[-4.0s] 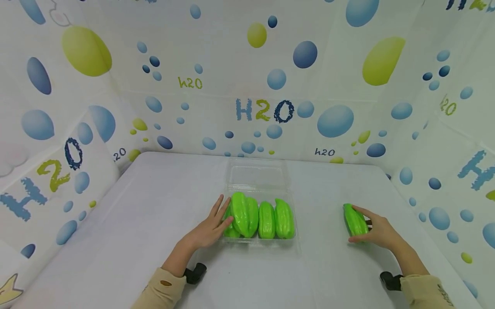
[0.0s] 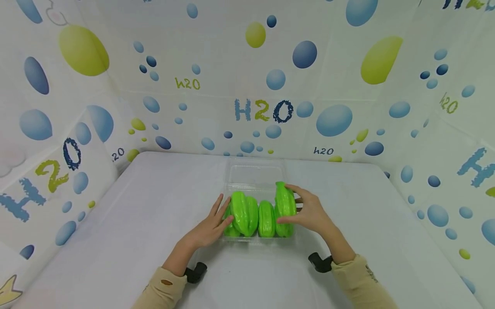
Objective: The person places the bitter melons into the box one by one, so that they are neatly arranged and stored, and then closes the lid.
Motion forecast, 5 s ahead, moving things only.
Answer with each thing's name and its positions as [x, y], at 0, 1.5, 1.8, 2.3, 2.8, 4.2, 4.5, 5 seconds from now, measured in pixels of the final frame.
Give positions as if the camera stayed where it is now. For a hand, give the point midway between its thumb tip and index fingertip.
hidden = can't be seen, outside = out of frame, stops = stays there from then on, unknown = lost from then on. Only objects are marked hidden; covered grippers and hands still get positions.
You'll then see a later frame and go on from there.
green bitter melon: [285, 202] [263, 211] stops
clear plastic box lid: [257, 175] [257, 175] [257, 175] [257, 175] [257, 175] [257, 175] [258, 175] [259, 161]
right hand: [274, 202] [250, 210] [248, 212] [248, 213] [256, 207] [285, 181] [285, 182] [287, 178]

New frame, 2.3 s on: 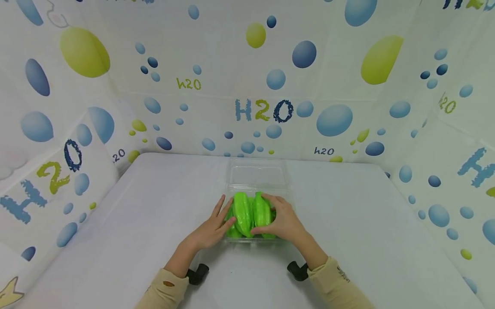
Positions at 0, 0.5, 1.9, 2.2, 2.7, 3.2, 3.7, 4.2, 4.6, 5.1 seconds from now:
clear plastic box lid: [258, 175] [258, 175] [258, 175] [259, 175] [260, 161] [261, 169] [261, 202] [262, 208] stops
left hand: [227, 208] [228, 207] [218, 179] [221, 179] [223, 174] [220, 182] [219, 193] [219, 194] [215, 202] [214, 216]
right hand: [249, 213] [257, 207] [286, 181] [286, 182] [288, 178] [290, 183] [292, 193] [293, 200] [296, 207] [297, 227]

